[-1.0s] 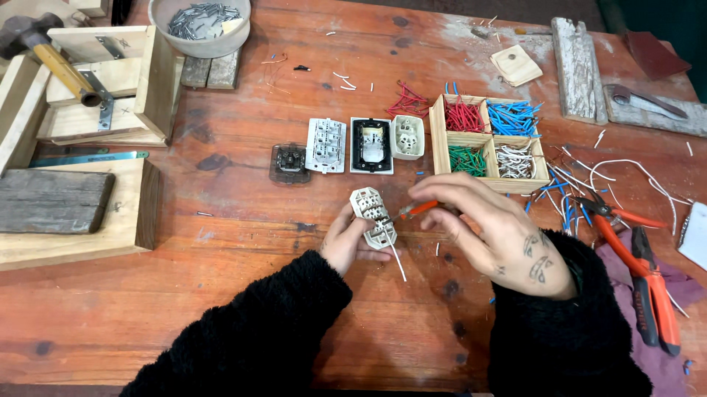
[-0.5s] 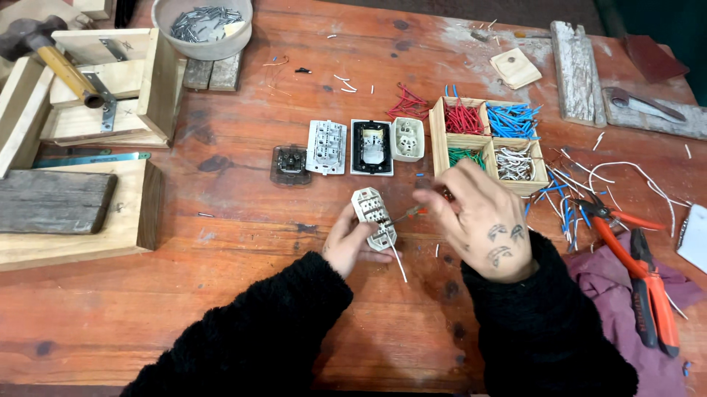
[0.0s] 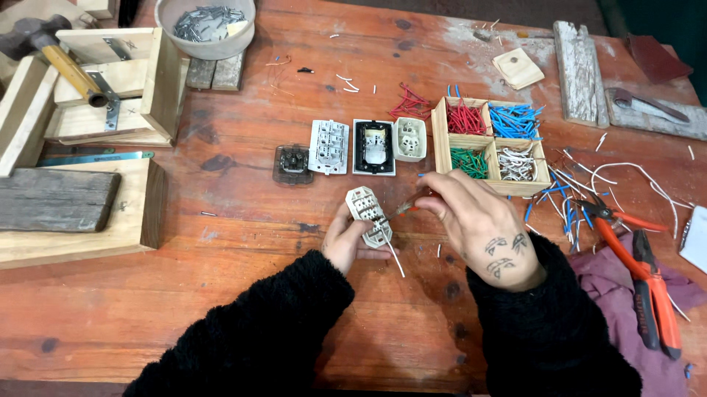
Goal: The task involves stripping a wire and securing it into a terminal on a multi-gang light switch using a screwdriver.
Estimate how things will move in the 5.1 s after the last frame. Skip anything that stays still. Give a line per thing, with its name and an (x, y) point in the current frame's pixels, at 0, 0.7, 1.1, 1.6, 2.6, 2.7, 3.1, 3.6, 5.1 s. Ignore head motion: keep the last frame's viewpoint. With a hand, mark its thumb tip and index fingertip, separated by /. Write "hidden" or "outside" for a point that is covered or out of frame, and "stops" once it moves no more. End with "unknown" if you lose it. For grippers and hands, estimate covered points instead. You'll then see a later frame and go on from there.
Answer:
white multi-gang switch with white wire: (369, 217) (379, 219) (385, 220) (383, 217) (388, 221) (387, 221) (378, 215) (381, 214) (379, 227)
orange-handled screwdriver: (415, 202) (422, 203) (428, 209) (425, 204) (438, 210) (439, 212) (423, 203) (480, 203) (483, 278)
left hand: (369, 226)/(368, 200) (378, 224)/(382, 204) (387, 231)/(383, 200) (382, 227)/(381, 197) (387, 231)/(384, 198) (387, 230)/(387, 200) (381, 224)/(380, 197) (375, 220)/(381, 195) (391, 234)/(371, 207)
right hand: (418, 204)/(421, 185) (445, 206)/(418, 190) (421, 192)/(449, 193) (434, 196)/(451, 184) (426, 199)/(454, 191) (434, 204)/(439, 183) (434, 209)/(427, 191) (483, 197)/(497, 201) (482, 286)/(496, 282)

